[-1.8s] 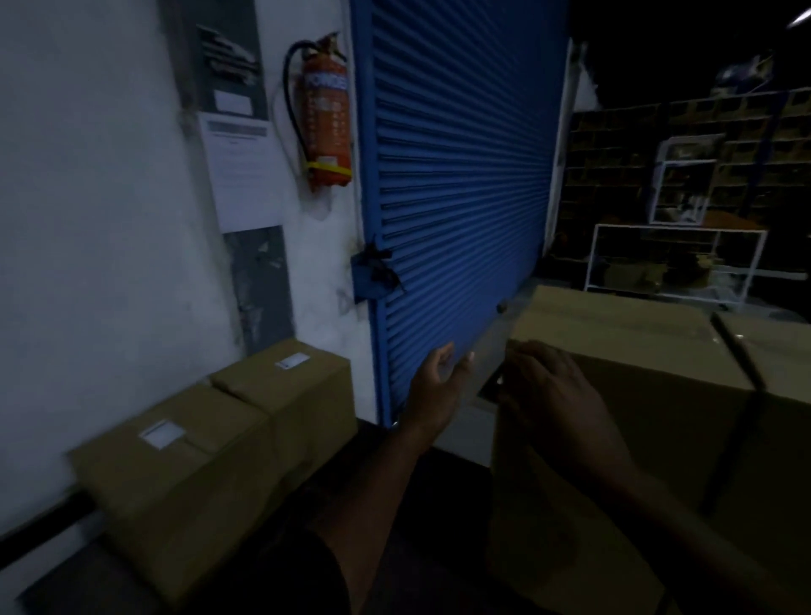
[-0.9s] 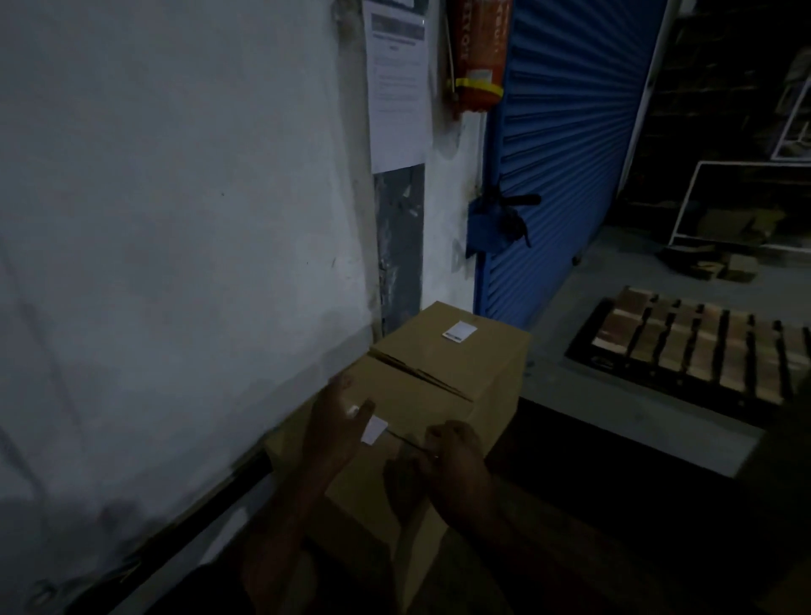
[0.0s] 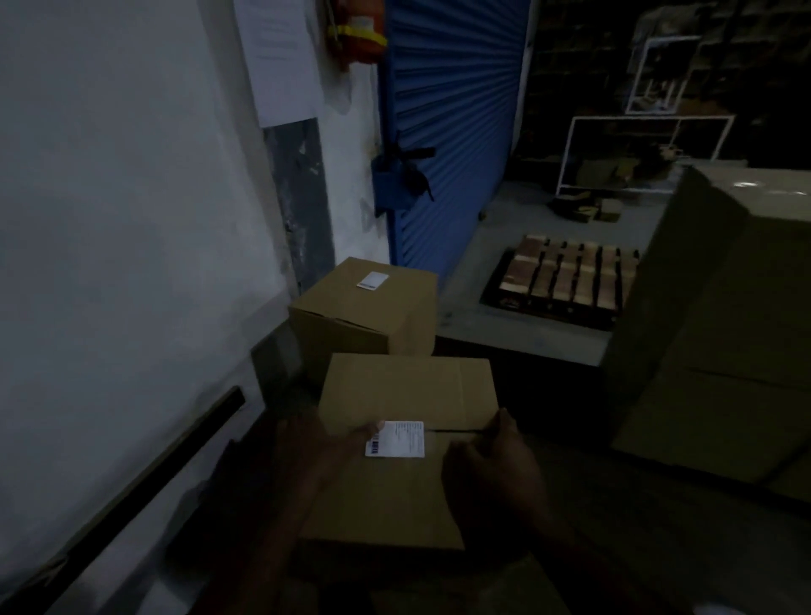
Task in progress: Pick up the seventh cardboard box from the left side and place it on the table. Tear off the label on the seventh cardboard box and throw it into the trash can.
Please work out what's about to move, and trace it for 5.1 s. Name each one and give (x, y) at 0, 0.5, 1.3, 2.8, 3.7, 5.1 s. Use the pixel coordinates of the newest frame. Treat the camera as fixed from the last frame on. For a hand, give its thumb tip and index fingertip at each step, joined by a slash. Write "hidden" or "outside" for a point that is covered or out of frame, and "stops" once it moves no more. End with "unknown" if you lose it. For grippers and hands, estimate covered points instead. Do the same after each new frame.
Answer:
small brown cardboard box: (403, 463) outside outside outside outside outside
white barcode label: (395, 439) outside outside outside outside outside
left hand: (388, 415)/(323, 401) (739, 523)/(620, 479) outside outside outside outside
right hand: (459, 435)/(492, 398) outside outside outside outside outside

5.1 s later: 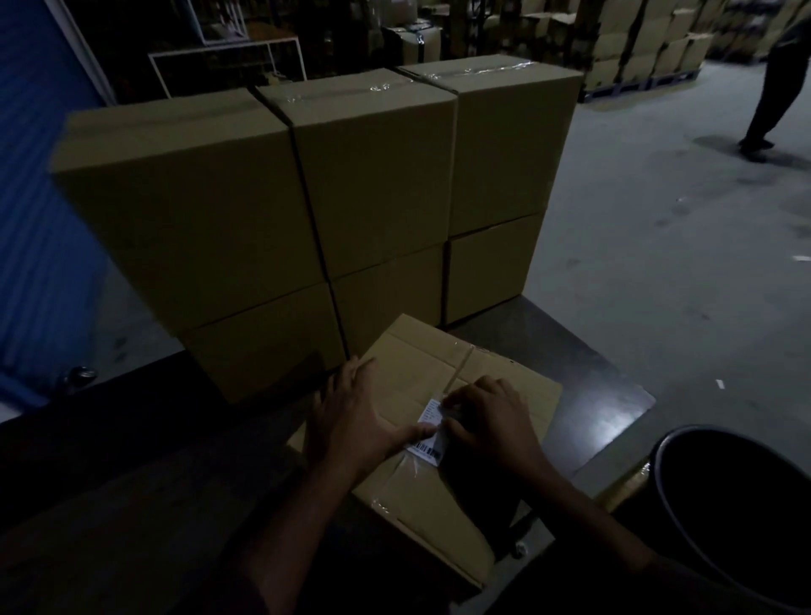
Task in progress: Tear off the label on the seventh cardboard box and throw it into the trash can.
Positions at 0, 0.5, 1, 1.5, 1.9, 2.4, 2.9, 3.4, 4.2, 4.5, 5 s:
small brown cardboard box: (428, 450) (430, 451) (430, 451) (430, 450) (430, 451) (429, 449) (428, 436) (443, 438) stops
white barcode label: (431, 431) (433, 432) (432, 432) (431, 431) (429, 431) (432, 430) (432, 416) (444, 415) stops
left hand: (439, 417)/(371, 351) (437, 418)/(370, 351) (436, 418)/(371, 352) (438, 415)/(371, 351) (438, 416)/(371, 351) (437, 415)/(372, 350) (416, 408)/(349, 369) (452, 400)/(388, 344) (450, 403)/(389, 355) stops
right hand: (445, 413)/(445, 399) (449, 413)/(455, 402) (449, 412)/(460, 407) (443, 414)/(452, 400) (435, 414)/(439, 393) (443, 417)/(450, 413) (462, 417)/(463, 391) (450, 394)/(455, 381) (455, 397)/(464, 384) (457, 398)/(461, 383) (455, 400)/(464, 393)

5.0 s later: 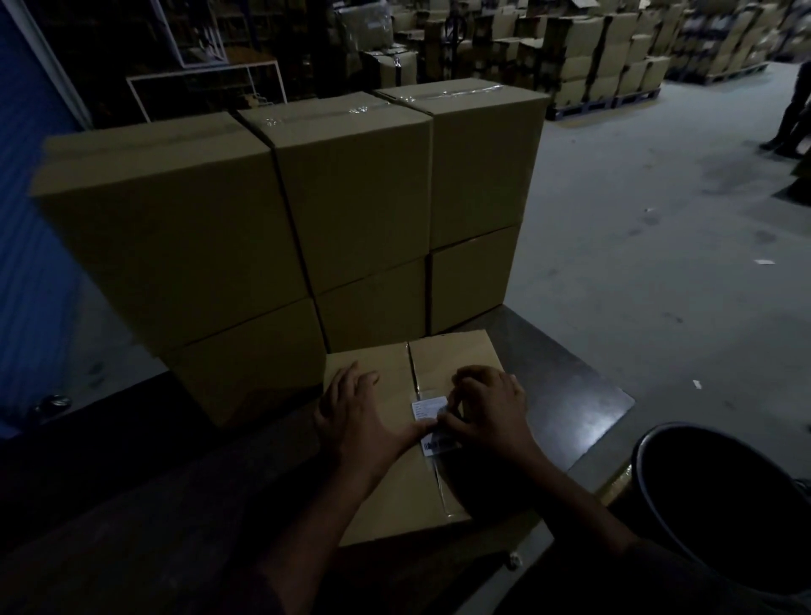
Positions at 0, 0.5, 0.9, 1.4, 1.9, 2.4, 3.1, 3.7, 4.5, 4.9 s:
small brown cardboard box: (428, 450) (430, 449) (422, 460) (421, 462) (421, 462) (408, 457) (404, 448) (405, 448) (399, 448) (403, 462)
white barcode label: (433, 425) (439, 417) (436, 423) (427, 422) (434, 425) (422, 414) (410, 407) (412, 407) (405, 403) (401, 416)
left hand: (435, 411)/(376, 367) (428, 392)/(370, 332) (422, 403)/(347, 348) (429, 405)/(358, 358) (430, 405)/(359, 360) (407, 400)/(333, 366) (423, 397)/(352, 357) (421, 398)/(355, 358) (399, 375)/(349, 334) (398, 406)/(334, 358)
right hand: (441, 407)/(449, 400) (460, 431)/(462, 419) (450, 393)/(445, 388) (438, 417)/(439, 408) (448, 424)/(457, 416) (446, 415)/(457, 392) (434, 400)/(439, 385) (440, 402)/(447, 379) (438, 427)/(440, 393) (426, 404)/(419, 380)

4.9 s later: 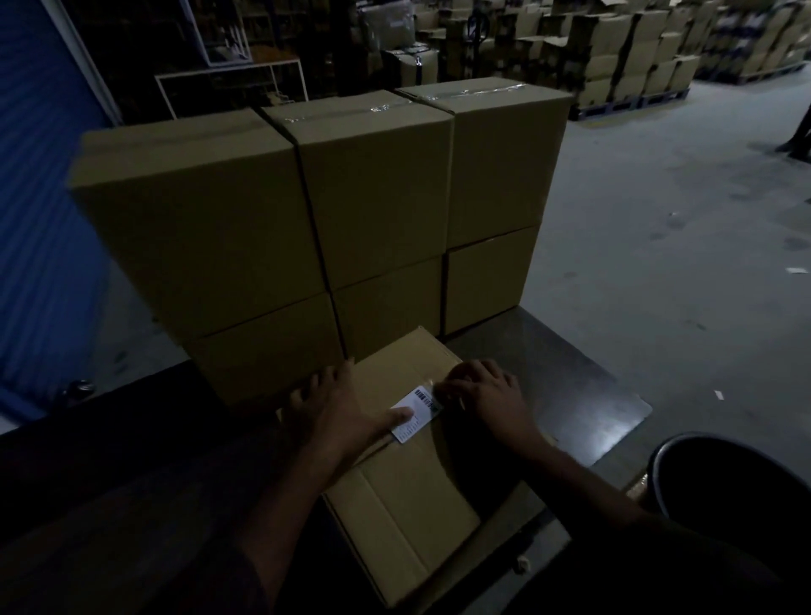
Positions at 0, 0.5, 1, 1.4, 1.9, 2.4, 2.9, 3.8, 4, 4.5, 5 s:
small brown cardboard box: (416, 459) (414, 461) (414, 462) (416, 461) (411, 460) (425, 457) (426, 460) (444, 454) (446, 453) (446, 455) (428, 446)
left hand: (412, 403)/(350, 354) (418, 402)/(361, 354) (419, 402)/(362, 355) (421, 403)/(363, 354) (419, 399)/(346, 349) (427, 404)/(355, 359) (429, 402)/(359, 368) (392, 393)/(340, 365) (392, 388)/(341, 366) (394, 378)/(360, 349) (372, 398)/(322, 403)
right hand: (440, 403)/(434, 379) (427, 399)/(429, 385) (430, 402)/(429, 388) (436, 411)/(438, 400) (458, 433)/(456, 413) (444, 406)/(442, 394) (449, 404)/(455, 393) (434, 403)/(434, 394) (430, 398)/(433, 388) (440, 438)/(450, 414) (453, 403)/(448, 388)

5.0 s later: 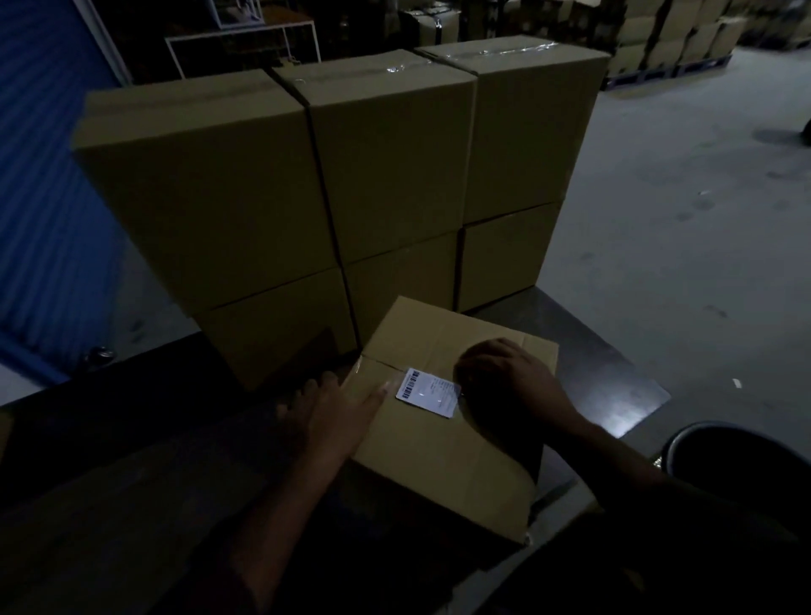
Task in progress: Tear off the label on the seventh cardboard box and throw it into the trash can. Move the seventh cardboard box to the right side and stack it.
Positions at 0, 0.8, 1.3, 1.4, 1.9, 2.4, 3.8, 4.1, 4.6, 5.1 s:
white barcode label: (428, 393) (429, 394) (429, 393) (429, 393) (424, 397) (423, 387) (784, 523) hidden hidden hidden
left hand: (383, 375)/(332, 378) (402, 363)/(361, 345) (400, 363)/(360, 346) (400, 363)/(360, 346) (396, 363)/(362, 346) (381, 364)/(364, 342) (776, 509)/(762, 464) (754, 466)/(738, 436) (512, 396)/(501, 360) (443, 408)/(415, 373)
right hand: (465, 383)/(460, 368) (469, 388)/(474, 387) (470, 375)/(466, 379) (463, 372)/(466, 387) (445, 368)/(460, 386) (439, 381)/(439, 375) (789, 524)/(791, 548) (759, 474)/(749, 472) (529, 389)/(518, 382) (466, 427)/(447, 394)

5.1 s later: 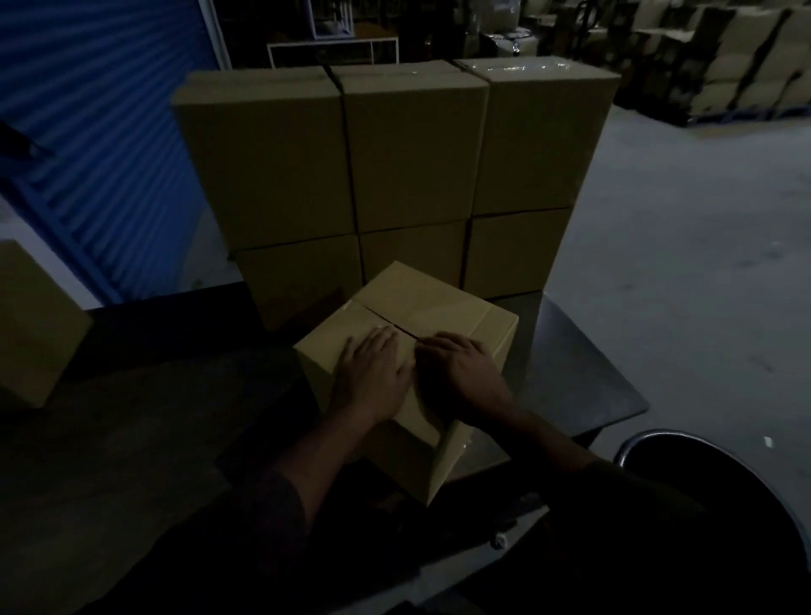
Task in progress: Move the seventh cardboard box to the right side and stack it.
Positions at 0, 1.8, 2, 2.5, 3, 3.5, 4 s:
small brown cardboard box: (408, 370) hidden hidden outside outside outside outside

